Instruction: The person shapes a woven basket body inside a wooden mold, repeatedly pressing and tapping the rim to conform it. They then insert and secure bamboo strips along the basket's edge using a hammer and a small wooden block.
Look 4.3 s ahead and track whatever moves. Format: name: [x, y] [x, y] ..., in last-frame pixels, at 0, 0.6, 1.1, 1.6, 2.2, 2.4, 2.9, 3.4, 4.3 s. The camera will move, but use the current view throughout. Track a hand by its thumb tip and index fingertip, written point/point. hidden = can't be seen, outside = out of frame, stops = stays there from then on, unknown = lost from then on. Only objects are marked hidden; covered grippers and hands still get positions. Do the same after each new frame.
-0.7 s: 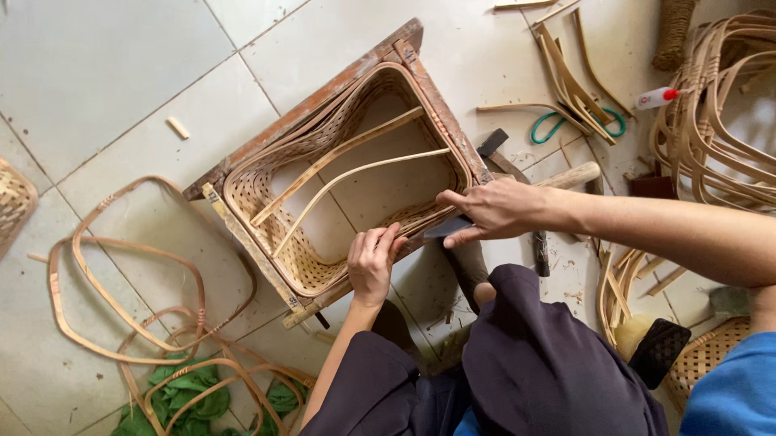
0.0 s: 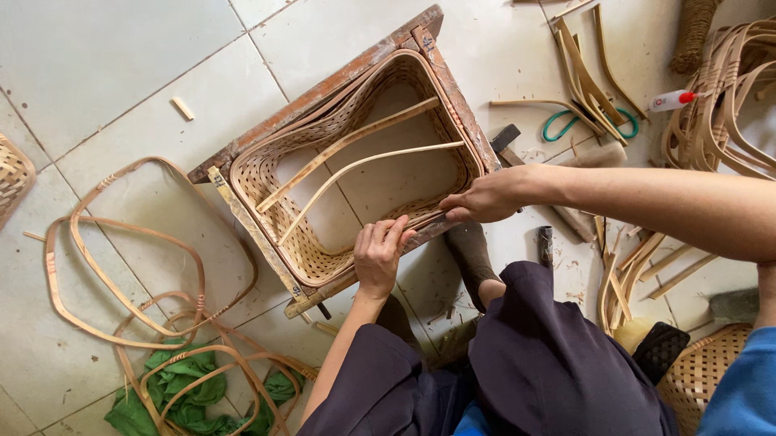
knife with wooden handle: [531, 189] [519, 215] [536, 220] [592, 205] [565, 169] stops
thin curved bamboo strip: [548, 103] [548, 103] [548, 103] [548, 103] [548, 103] [548, 103] [545, 102] [472, 123] [438, 150]
left hand: [413, 231]/[403, 215] [412, 229]/[404, 217] [414, 232]/[408, 223] [416, 231]/[407, 222] [415, 230]/[407, 222] [426, 251]/[407, 225] [430, 255]/[413, 231] [429, 250]/[417, 231] [362, 112]/[355, 95]
right hand: [448, 219]/[443, 206] [463, 236]/[442, 208] [460, 242]/[437, 210] [562, 162]/[570, 147] [449, 214]/[440, 205] [448, 220]/[444, 211] [508, 93]/[512, 85] [435, 42]/[422, 51] [410, 94]/[407, 93]

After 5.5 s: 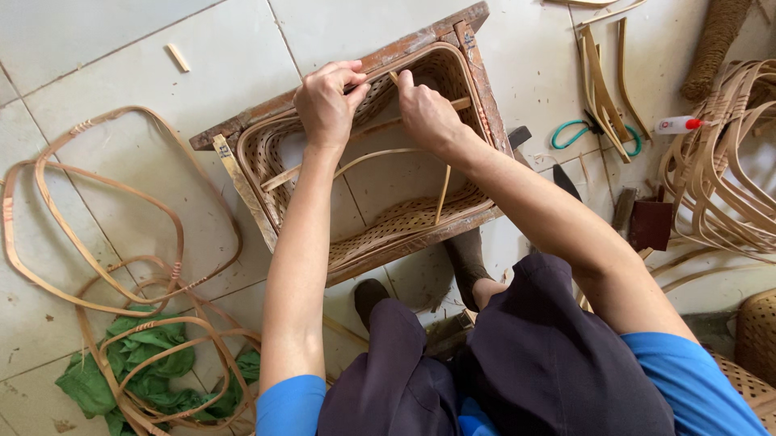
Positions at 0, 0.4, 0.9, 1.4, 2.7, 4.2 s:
thin curved bamboo strip: [445, 155] [445, 145] [433, 139] stops
flat bamboo strip: [599, 87] [599, 87] [599, 87] [599, 87] [412, 165] [408, 160]
left hand: [365, 82]/[362, 78] [347, 99]/[341, 87] [334, 102]/[331, 100] [350, 171]/[341, 156] [419, 258]/[393, 242] [311, 110]/[306, 102]
right hand: [417, 94]/[412, 91] [401, 93]/[412, 78] [360, 82]/[346, 53] [541, 13]/outside [388, 86]/[388, 94] [326, 100]/[311, 63]

